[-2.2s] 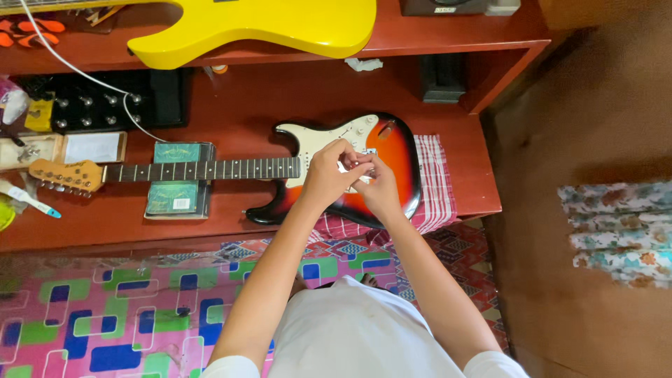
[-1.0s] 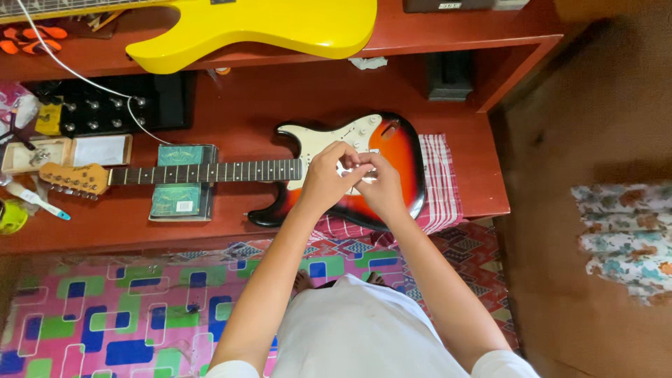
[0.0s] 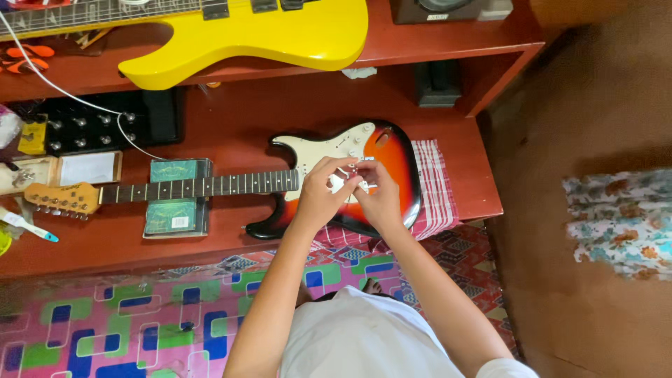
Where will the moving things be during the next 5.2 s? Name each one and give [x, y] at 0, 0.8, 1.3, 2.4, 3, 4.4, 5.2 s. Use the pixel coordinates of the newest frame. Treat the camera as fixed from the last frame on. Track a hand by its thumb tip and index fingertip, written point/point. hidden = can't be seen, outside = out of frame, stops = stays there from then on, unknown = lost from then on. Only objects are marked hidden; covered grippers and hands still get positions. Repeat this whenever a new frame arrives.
red-handled screwdriver: [354, 171] [369, 176] [380, 181] [211, 237] [85, 261] outside [39, 268]
left hand: [361, 179]/[359, 164] [357, 177]/[360, 168] [351, 205]/[351, 201] [200, 231]/[211, 229] [75, 260]/[85, 263] outside outside
right hand: [352, 186]/[356, 166] [365, 178]/[369, 156] [387, 168]/[393, 151] [196, 243]/[201, 237] [58, 270]/[58, 263] outside [25, 262]/[38, 268]

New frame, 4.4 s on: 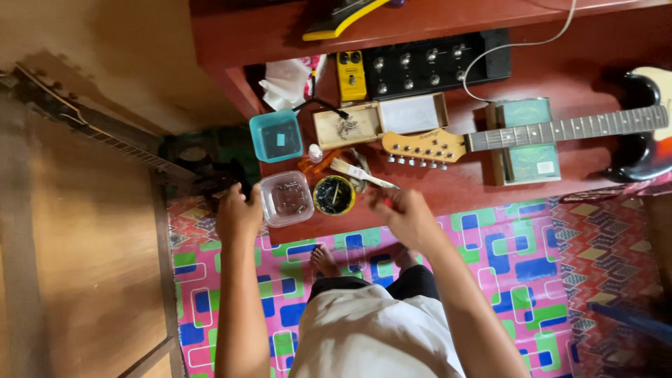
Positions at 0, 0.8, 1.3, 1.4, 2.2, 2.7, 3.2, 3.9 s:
red-handled screwdriver: [384, 202] [497, 216] outside outside outside outside outside outside
left hand: [256, 188]/[242, 187] [350, 211]/[352, 166] [623, 239]/[622, 235] [636, 228]/[634, 215] outside outside outside outside
right hand: [372, 210]/[368, 209] [489, 209]/[476, 215] outside/[659, 228] outside outside outside outside outside

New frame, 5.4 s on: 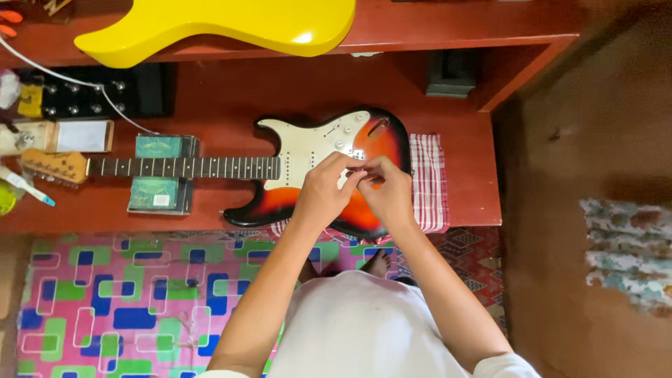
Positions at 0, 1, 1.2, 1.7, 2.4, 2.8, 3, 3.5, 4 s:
red-handled screwdriver: [360, 173] [357, 174] [359, 173] [359, 166] [354, 169] [357, 168] [356, 168] [360, 166] [363, 159]
left hand: [363, 173]/[365, 166] [364, 180]/[358, 167] [364, 176]/[366, 167] [356, 169]/[362, 164] [367, 179]/[357, 165] [367, 178]/[365, 161] [363, 173]/[361, 168] [370, 170]/[372, 159] [371, 172]/[368, 150]

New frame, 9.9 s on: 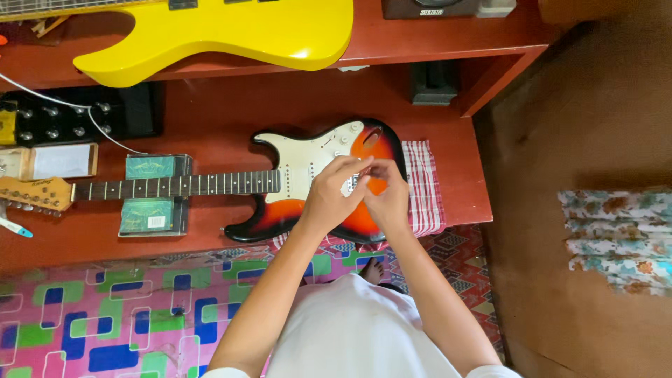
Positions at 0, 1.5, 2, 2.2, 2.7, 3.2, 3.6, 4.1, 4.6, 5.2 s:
left hand: [369, 178]/[374, 164] [365, 174]/[377, 164] [370, 178]/[365, 166] [371, 179]/[377, 171] [374, 171]/[370, 163] [373, 176]/[365, 159] [373, 177]/[362, 158] [368, 171]/[361, 148] [356, 190]/[361, 182] [349, 199]/[353, 193]
right hand: [363, 181]/[366, 164] [363, 182]/[372, 169] [358, 186]/[368, 173] [367, 183]/[378, 167] [365, 180]/[365, 160] [359, 179]/[358, 162] [359, 171]/[362, 161] [364, 169]/[363, 155] [355, 171]/[361, 154] [366, 166]/[360, 159]

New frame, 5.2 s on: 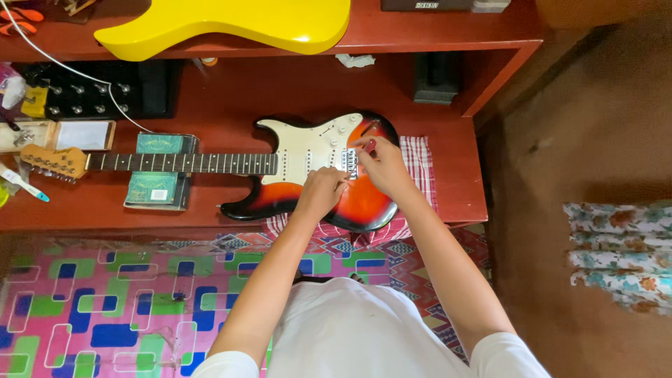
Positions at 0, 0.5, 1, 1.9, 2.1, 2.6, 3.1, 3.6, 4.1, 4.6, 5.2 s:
red-handled screwdriver: [366, 150] [422, 174] [361, 206] [29, 193] outside outside outside [151, 254] [248, 216] [372, 128] [350, 109]
left hand: [344, 186]/[348, 181] [344, 185]/[343, 184] [310, 189]/[314, 191] [53, 191]/[66, 191] [8, 193]/[20, 193] outside outside [118, 228]/[118, 224] [239, 196]/[245, 193] [341, 150]/[348, 148] [343, 146]/[344, 146]
right hand: [358, 150]/[354, 143] [428, 165]/[424, 159] [358, 181]/[349, 176] [22, 194]/[29, 194] outside outside outside [153, 254]/[154, 250] [251, 207]/[246, 211] [366, 118]/[366, 131] [344, 103]/[353, 119]

